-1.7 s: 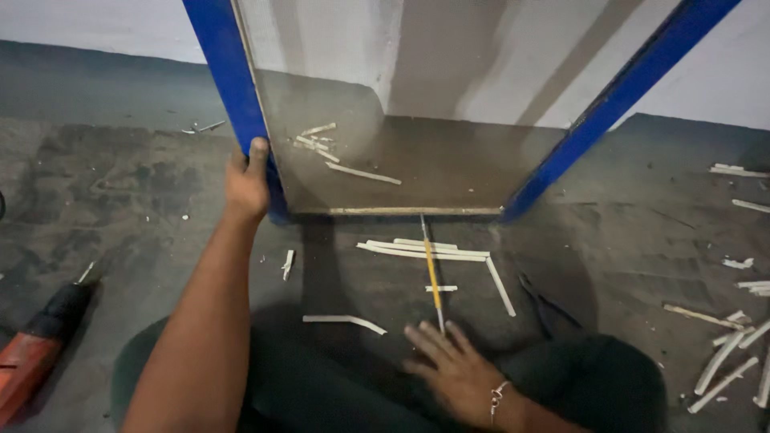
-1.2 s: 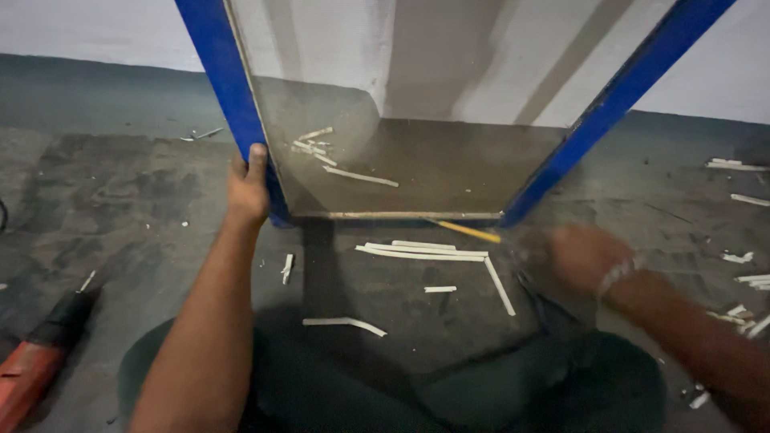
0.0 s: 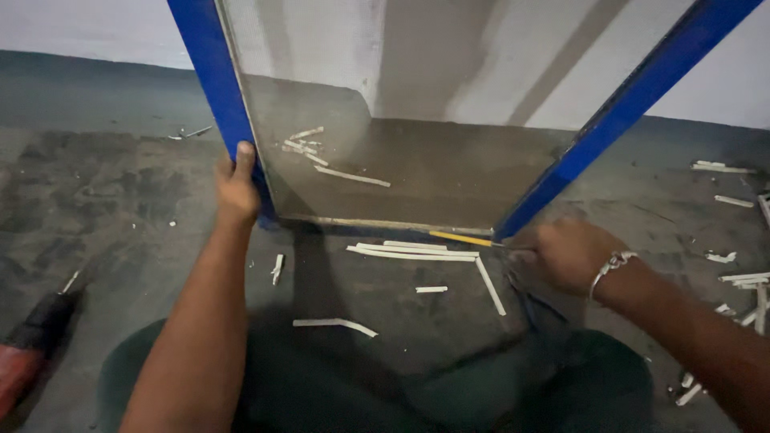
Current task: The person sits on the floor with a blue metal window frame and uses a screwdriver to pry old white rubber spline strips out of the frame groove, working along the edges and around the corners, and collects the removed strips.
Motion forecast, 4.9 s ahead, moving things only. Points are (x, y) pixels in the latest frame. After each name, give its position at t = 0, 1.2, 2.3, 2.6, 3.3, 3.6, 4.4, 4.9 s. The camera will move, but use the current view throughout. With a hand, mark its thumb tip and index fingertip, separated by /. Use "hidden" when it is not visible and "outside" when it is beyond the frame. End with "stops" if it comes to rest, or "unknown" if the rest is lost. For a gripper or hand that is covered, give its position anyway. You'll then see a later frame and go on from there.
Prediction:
screwdriver with green handle and yellow shaft: (499, 245) (519, 261) (519, 211) (476, 182) (483, 185) (478, 180) (486, 169) (485, 170)
blue-handled pliers: (531, 301) (531, 301) (531, 301) (531, 301) hidden hidden outside (577, 143)
left hand: (244, 143)/(258, 144) (241, 155)/(245, 153) (346, 169)/(324, 146) (524, 183)/(527, 164) (516, 168)/(490, 184) (512, 163)/(485, 181) (513, 159)/(493, 176) (512, 152)/(494, 169)
right hand: (532, 271)/(550, 269) (563, 294)/(551, 263) (506, 203)/(545, 197) (483, 169)/(491, 147) (496, 306)/(501, 281) (501, 284)/(516, 273) (688, 139)/(702, 116) (601, 169)/(604, 130)

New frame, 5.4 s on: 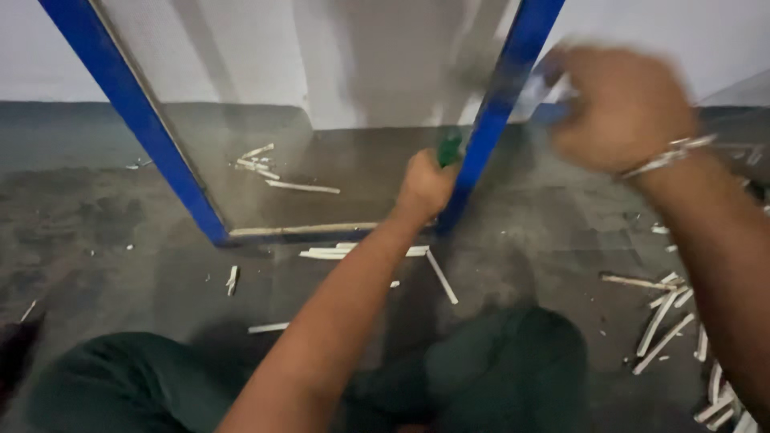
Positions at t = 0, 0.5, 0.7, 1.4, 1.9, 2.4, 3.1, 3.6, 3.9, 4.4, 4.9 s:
blue metal window frame: (319, 117) (319, 117) (319, 117) (319, 117) (331, 127) (341, 131) (330, 117) (319, 126) (313, 128) stops
screwdriver with green handle and yellow shaft: (443, 172) (446, 166) (442, 170) (434, 170) (441, 197) (432, 308) (516, 240) (490, 286) (481, 286) (506, 285) (487, 293)
blue-handled pliers: (523, 90) (672, 37) (497, 128) (521, 297) stops
left hand: (456, 159)/(448, 165) (462, 157)/(453, 163) (458, 158)/(446, 163) (395, 210)/(381, 197) (196, 193)/(198, 198) (208, 195)/(208, 192) (211, 182)/(218, 181) (181, 196)/(195, 194) (159, 196)/(170, 191) (166, 193)/(183, 194) (171, 190)/(183, 193)
right hand: (547, 123)/(546, 90) (594, 83)/(608, 73) (544, 178)/(547, 149) (496, 203)/(504, 181) (430, 171)/(437, 174) (410, 407)/(417, 396) (549, 262)/(526, 252) (518, 310)/(512, 282) (511, 305)/(517, 285) (538, 318)/(530, 305) (524, 309)/(506, 311)

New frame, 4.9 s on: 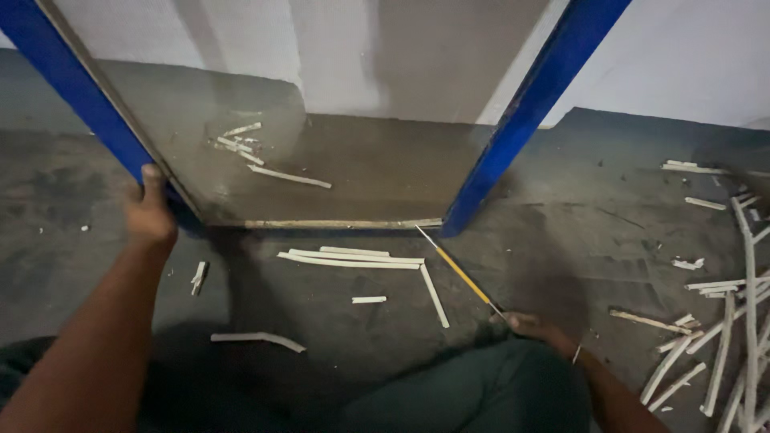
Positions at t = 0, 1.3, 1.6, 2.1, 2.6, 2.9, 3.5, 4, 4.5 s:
blue metal window frame: (313, 113) (322, 117) (322, 119) (345, 123) (345, 97) (363, 116) (369, 130) (353, 119) (352, 120)
screwdriver with green handle and yellow shaft: (481, 296) (538, 276) (539, 259) (559, 215) (526, 209) (540, 225) (564, 236) (555, 275) (578, 281)
left hand: (149, 160)/(165, 163) (158, 163)/(167, 153) (163, 161)/(176, 160) (180, 178)/(187, 169) (210, 170)/(219, 167) (201, 174)/(211, 170) (203, 187)/(213, 188) (198, 185)/(209, 176) (199, 188)/(211, 175)
right hand: (517, 318)/(498, 318) (575, 292)/(574, 288) (559, 261)/(556, 257) (566, 215)/(568, 220) (545, 220)/(550, 214) (553, 230)/(568, 236) (577, 177)/(603, 197) (567, 276)/(576, 285) (597, 283)/(605, 296)

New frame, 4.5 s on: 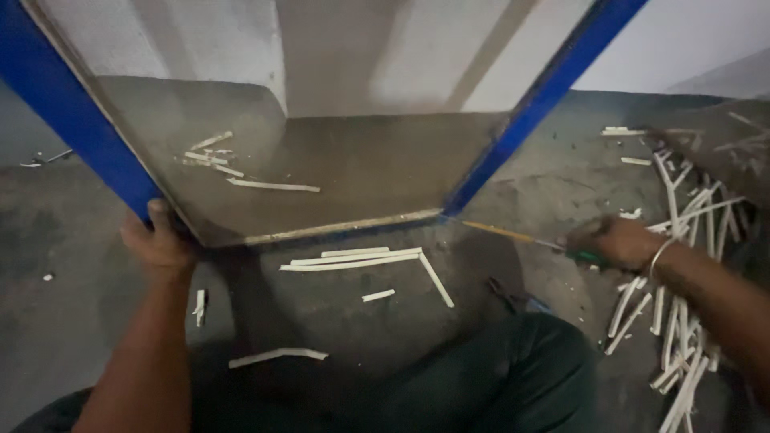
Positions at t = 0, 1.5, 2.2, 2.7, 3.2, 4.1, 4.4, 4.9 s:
blue metal window frame: (313, 113) (318, 131) (284, 107) (306, 129) (329, 138) (328, 157) stops
screwdriver with green handle and yellow shaft: (539, 242) (542, 222) (499, 260) (491, 265) (460, 258) (432, 211) (392, 215) (397, 202)
blue-handled pliers: (513, 298) (513, 298) (513, 298) (513, 298) (513, 298) (513, 298) (513, 298) (512, 273)
left hand: (158, 207)/(162, 189) (158, 237)/(166, 230) (114, 217)/(89, 208) (127, 197)/(102, 195) (165, 171)/(109, 171) (452, 209)/(433, 208) (415, 206)/(414, 206) (417, 199)/(417, 188)
right hand: (557, 242)/(563, 251) (589, 240)/(575, 231) (525, 286)/(524, 291) (531, 292)/(520, 269) (487, 274)/(485, 259) (468, 158)/(461, 150) (493, 255)/(497, 239) (498, 265)/(500, 253)

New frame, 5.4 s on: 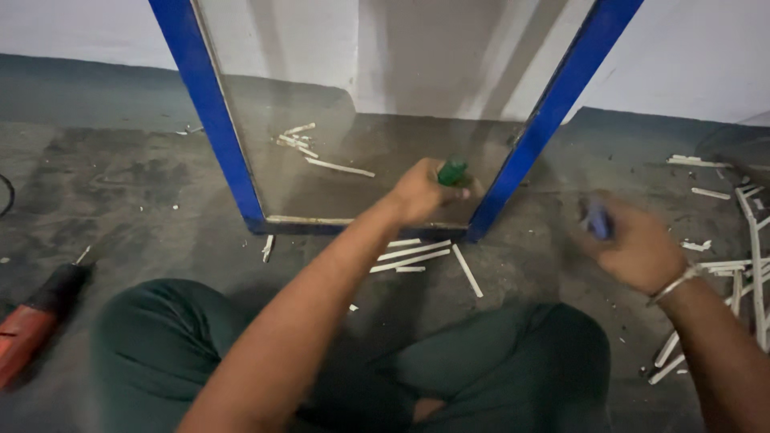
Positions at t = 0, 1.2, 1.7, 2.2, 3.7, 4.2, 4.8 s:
blue metal window frame: (379, 113) (379, 113) (379, 113) (388, 122) (395, 127) (398, 131) (399, 136)
screwdriver with green handle and yellow shaft: (443, 186) (452, 179) (440, 179) (446, 189) (515, 258) (471, 282) (487, 309)
blue-handled pliers: (597, 219) (532, 97) (532, 239) (529, 284) stops
left hand: (468, 196)/(471, 187) (470, 187)/(476, 181) (447, 187)/(444, 161) (232, 147)/(242, 149) (253, 150)/(250, 167) (240, 146)/(232, 154) (234, 145)/(239, 150)
right hand: (582, 238)/(595, 222) (541, 149)/(540, 114) (543, 254)/(556, 251) (487, 162)/(458, 159) (545, 292)/(525, 272) (489, 296)/(480, 290) (488, 301)/(481, 294)

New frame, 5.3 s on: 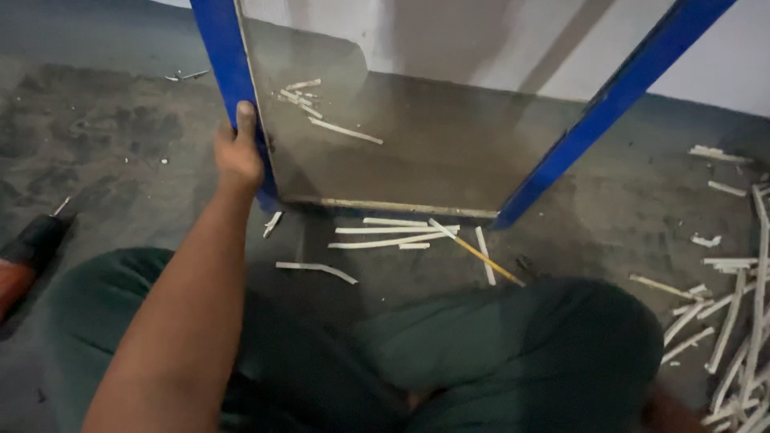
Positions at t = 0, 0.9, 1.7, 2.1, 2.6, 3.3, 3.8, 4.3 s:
blue metal window frame: (415, 106) (419, 111) (413, 96) (410, 100) (407, 104) (438, 102) (453, 96) (469, 96)
screwdriver with green handle and yellow shaft: (505, 274) (513, 225) (479, 280) (514, 230) (482, 229) (485, 215) (473, 224) (454, 190)
dirty white rubber spline strip: (399, 207) (399, 207) (399, 207) (399, 207) (399, 207) (399, 207) (413, 201) (399, 182)
left hand: (247, 99)/(249, 114) (248, 104)/(261, 120) (237, 98)/(251, 107) (224, 101)/(243, 118) (226, 120)/(243, 131) (256, 118)/(267, 129) (276, 122)/(281, 136) (290, 122)/(291, 126)
right hand: (549, 286)/(542, 276) (556, 253)/(564, 246) (555, 258)/(554, 247) (544, 258)/(542, 245) (516, 235)/(525, 215) (524, 216)/(546, 215) (519, 232)/(485, 208) (512, 204)/(509, 194)

